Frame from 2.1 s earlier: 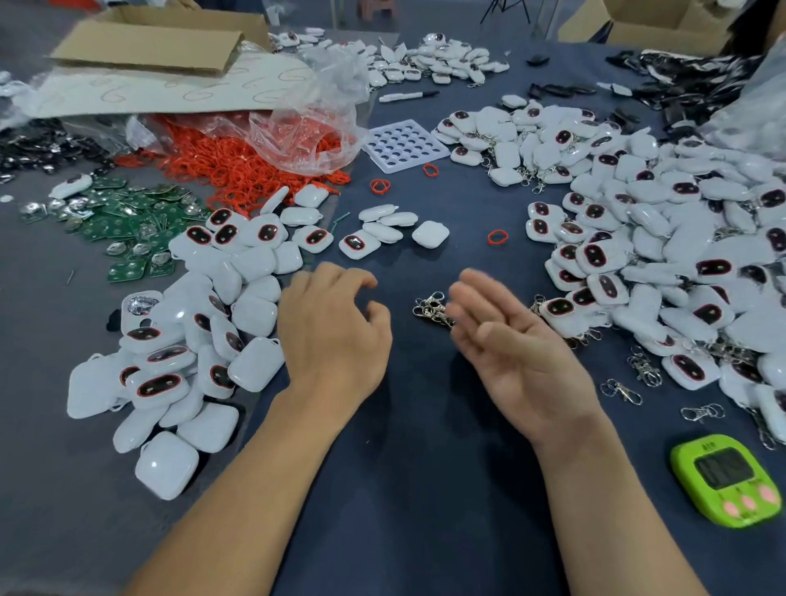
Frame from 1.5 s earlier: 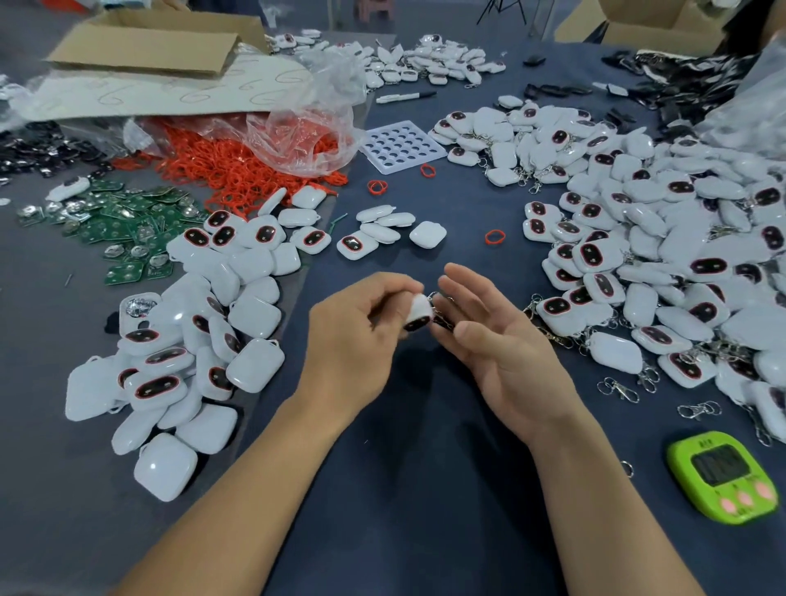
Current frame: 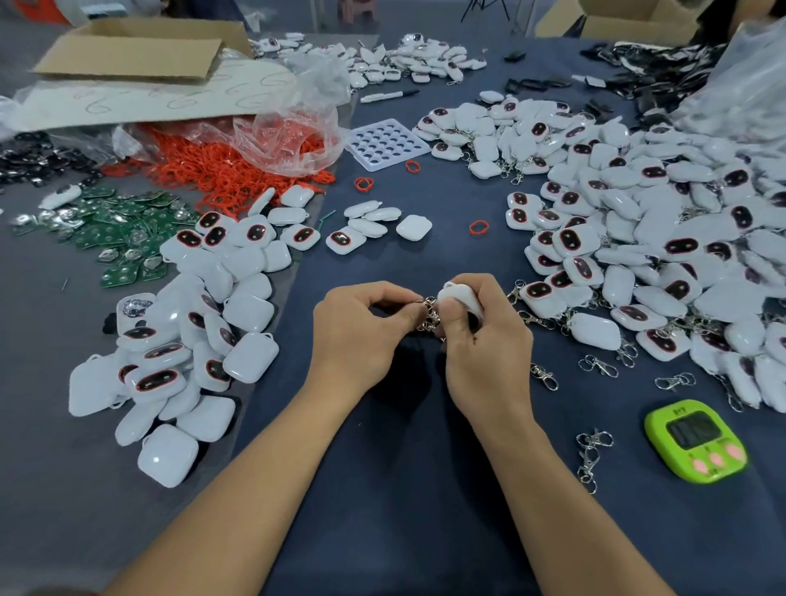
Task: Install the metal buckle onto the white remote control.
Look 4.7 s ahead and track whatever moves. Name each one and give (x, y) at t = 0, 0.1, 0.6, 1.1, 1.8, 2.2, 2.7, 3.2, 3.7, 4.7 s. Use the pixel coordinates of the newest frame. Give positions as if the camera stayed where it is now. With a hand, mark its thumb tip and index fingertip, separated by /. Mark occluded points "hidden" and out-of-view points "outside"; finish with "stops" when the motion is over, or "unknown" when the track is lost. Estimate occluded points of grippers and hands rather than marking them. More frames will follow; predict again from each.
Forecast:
white remote control: (459, 299) (453, 303) (384, 306) (437, 302) (440, 310) (437, 308) (438, 310) (437, 311) (435, 299) (421, 314)
metal buckle: (427, 307) (421, 303) (348, 279) (406, 299) (401, 305) (400, 305) (403, 316) (403, 322) (368, 292) (394, 325)
left hand: (419, 306)/(424, 303) (414, 296)/(418, 292) (340, 277)/(349, 270) (399, 303)/(405, 290) (394, 310)/(400, 306) (393, 306)/(399, 301) (395, 318)/(406, 313) (395, 325)/(407, 320) (368, 302)/(368, 302) (388, 332)/(401, 323)
right hand: (447, 298)/(443, 296) (441, 300)/(438, 297) (382, 301)/(365, 295) (405, 307)/(409, 301) (411, 310)/(408, 310) (405, 308)/(403, 307) (410, 312)/(404, 311) (409, 316)/(403, 316) (423, 301)/(414, 292) (417, 313)/(419, 296)

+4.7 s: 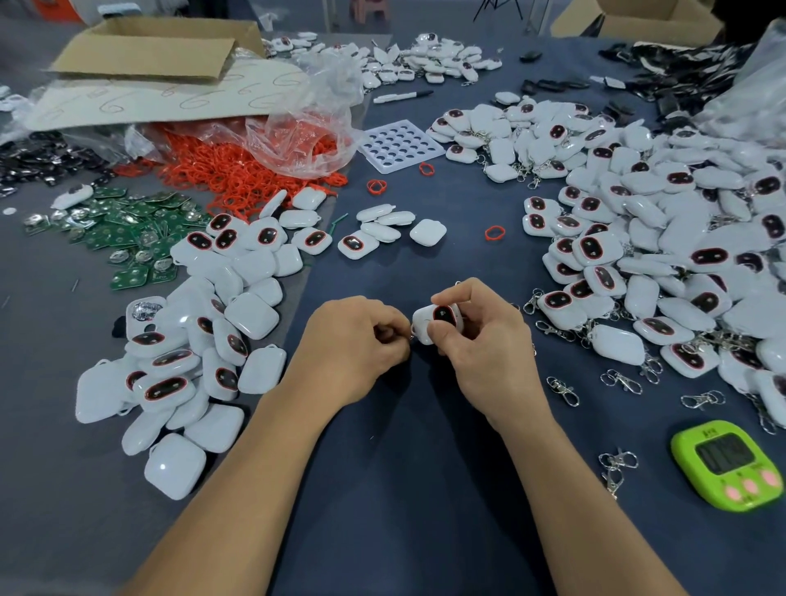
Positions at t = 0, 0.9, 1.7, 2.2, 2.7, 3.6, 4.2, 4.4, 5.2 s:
white remote control: (436, 323) (434, 328) (451, 321) (454, 320) (458, 318) (458, 314) (454, 313) (452, 318) (450, 322)
metal buckle: (407, 334) (407, 335) (431, 343) (430, 328) (433, 322) (433, 322) (435, 318) (426, 327) (427, 330)
left hand: (401, 341)/(414, 332) (410, 342)/(408, 339) (425, 334)/(418, 350) (426, 329)/(433, 339) (437, 328)/(440, 341) (430, 325)/(422, 347) (432, 318)/(436, 344) (412, 327)/(400, 358) (420, 333)/(396, 359)
right hand: (432, 322)/(434, 305) (431, 328)/(426, 313) (451, 319)/(452, 304) (457, 318)/(454, 302) (465, 313)/(460, 300) (467, 306)/(459, 293) (465, 302)/(456, 292) (459, 310)/(453, 296) (462, 311)/(451, 299)

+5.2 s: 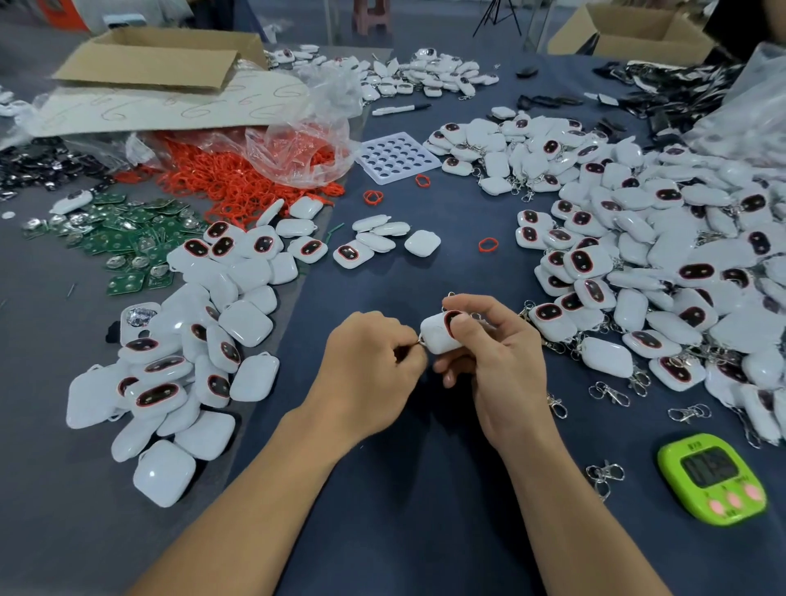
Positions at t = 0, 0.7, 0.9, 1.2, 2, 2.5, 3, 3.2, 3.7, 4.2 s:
white remote control: (352, 254) (352, 254) (352, 254) (362, 252) (420, 322) (494, 301) (488, 336) (475, 340) (485, 339) (470, 344)
metal buckle: hidden hidden hidden hidden hidden hidden (446, 320) (436, 315) (418, 310) (428, 314)
left hand: (413, 343)/(388, 368) (384, 324)/(393, 300) (390, 327)/(383, 287) (380, 277)/(352, 234) (406, 300)/(418, 279) (462, 347)/(467, 313) (434, 319)/(435, 322) (426, 315)/(430, 311) (417, 299)/(418, 301) (425, 303)/(424, 309)
right hand: (454, 321)/(443, 309) (479, 310)/(485, 261) (424, 349)/(411, 321) (416, 355)/(396, 334) (401, 339)/(410, 298) (487, 317)/(484, 287) (460, 331)/(474, 316) (439, 331)/(449, 312) (449, 324)/(483, 275) (428, 327)/(426, 324)

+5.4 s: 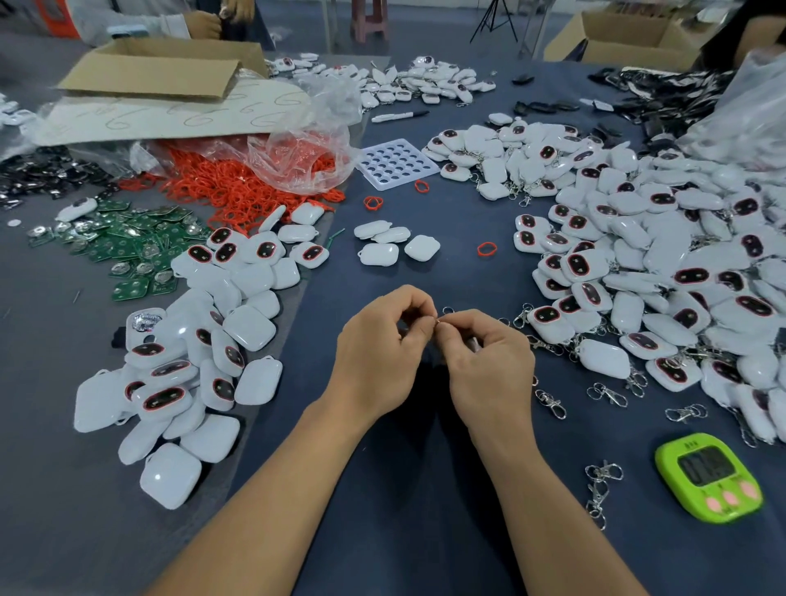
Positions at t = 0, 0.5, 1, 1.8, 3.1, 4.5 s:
white remote control: (474, 344) (478, 345) (481, 346) (476, 347) (452, 336) (444, 343)
metal buckle: (436, 320) (439, 320) (440, 329) (434, 339) (420, 339) (416, 350)
left hand: (427, 319)/(434, 317) (430, 322)/(440, 321) (433, 325)/(447, 317) (426, 350)/(436, 345) (408, 355)/(413, 351) (412, 359)/(421, 357)
right hand: (439, 326)/(430, 328) (443, 326)/(436, 327) (444, 332)/(437, 326) (434, 343)/(428, 342) (437, 332)/(457, 331) (442, 333)/(435, 325)

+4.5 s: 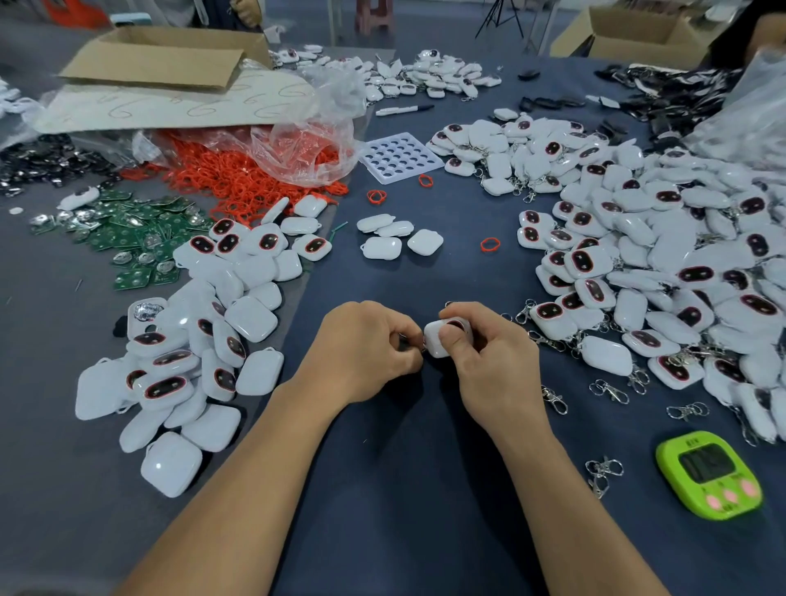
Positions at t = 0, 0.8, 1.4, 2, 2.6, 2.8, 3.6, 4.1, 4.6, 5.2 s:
white remote control: (446, 337) (466, 333) (472, 337) (471, 336) (472, 338) (476, 334) (483, 327) (473, 336) (483, 331) (480, 336)
metal buckle: (418, 344) (440, 332) (447, 339) (445, 338) (449, 343) (451, 340) (459, 329) (448, 341) (462, 336) (456, 339)
left hand: (414, 353)/(423, 351) (435, 333)/(442, 333) (452, 345)/(450, 348) (446, 344)/(448, 342) (445, 342)/(443, 358) (447, 340)/(449, 347) (455, 329)/(468, 336) (432, 337)/(434, 359) (462, 339)/(467, 360) (453, 343)/(455, 358)
right hand: (444, 327)/(438, 319) (474, 321)/(460, 319) (478, 320)/(465, 318) (474, 318)/(464, 318) (482, 323)/(470, 321) (483, 317)/(472, 316) (490, 311)/(477, 309) (477, 319)/(469, 318) (490, 313)/(477, 312) (491, 321)/(475, 317)

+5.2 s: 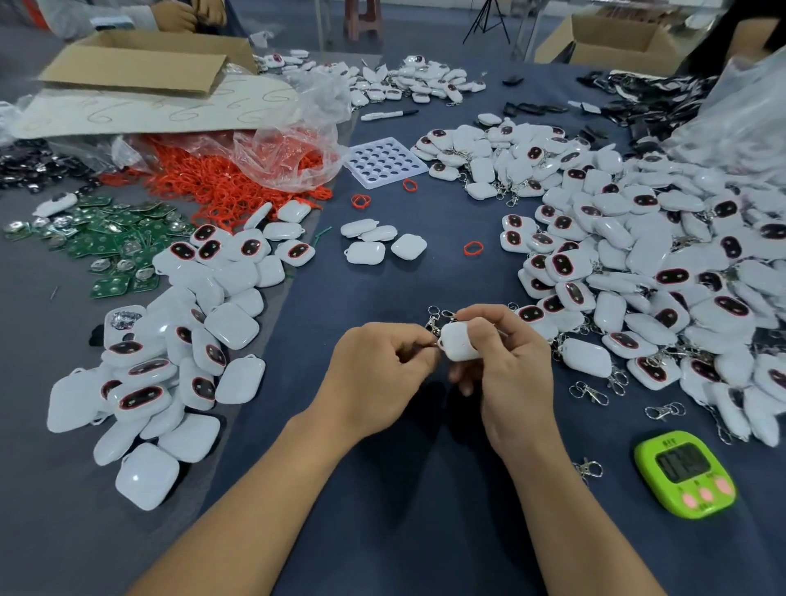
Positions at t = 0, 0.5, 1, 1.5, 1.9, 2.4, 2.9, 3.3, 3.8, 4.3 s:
white remote control: (461, 340) (449, 349) (427, 357) hidden hidden hidden hidden hidden hidden hidden
white remote control: (364, 253) (364, 253) (364, 253) (369, 253) (378, 274) (402, 304) (483, 318) (444, 314) (426, 302) (425, 304)
metal buckle: (437, 344) (428, 354) (403, 330) hidden hidden hidden hidden hidden hidden hidden
metal buckle: hidden hidden hidden hidden hidden hidden (434, 333) (403, 301) (390, 287) (398, 294)
left hand: (435, 348)/(436, 363) (423, 352)/(409, 380) (398, 327)/(404, 311) (375, 298)/(367, 254) (377, 279)/(375, 263) (397, 279)/(415, 284) (423, 332)/(432, 324) (394, 299)/(407, 298) (376, 287)/(390, 284) (389, 296)/(402, 282)
right hand: (472, 325)/(455, 322) (457, 331)/(445, 332) (419, 348)/(413, 338) (463, 324)/(464, 305) (446, 336)/(434, 311) (418, 333)/(436, 273) (460, 318)/(473, 320) (433, 304)/(425, 287) (391, 292)/(388, 288) (402, 294)/(382, 293)

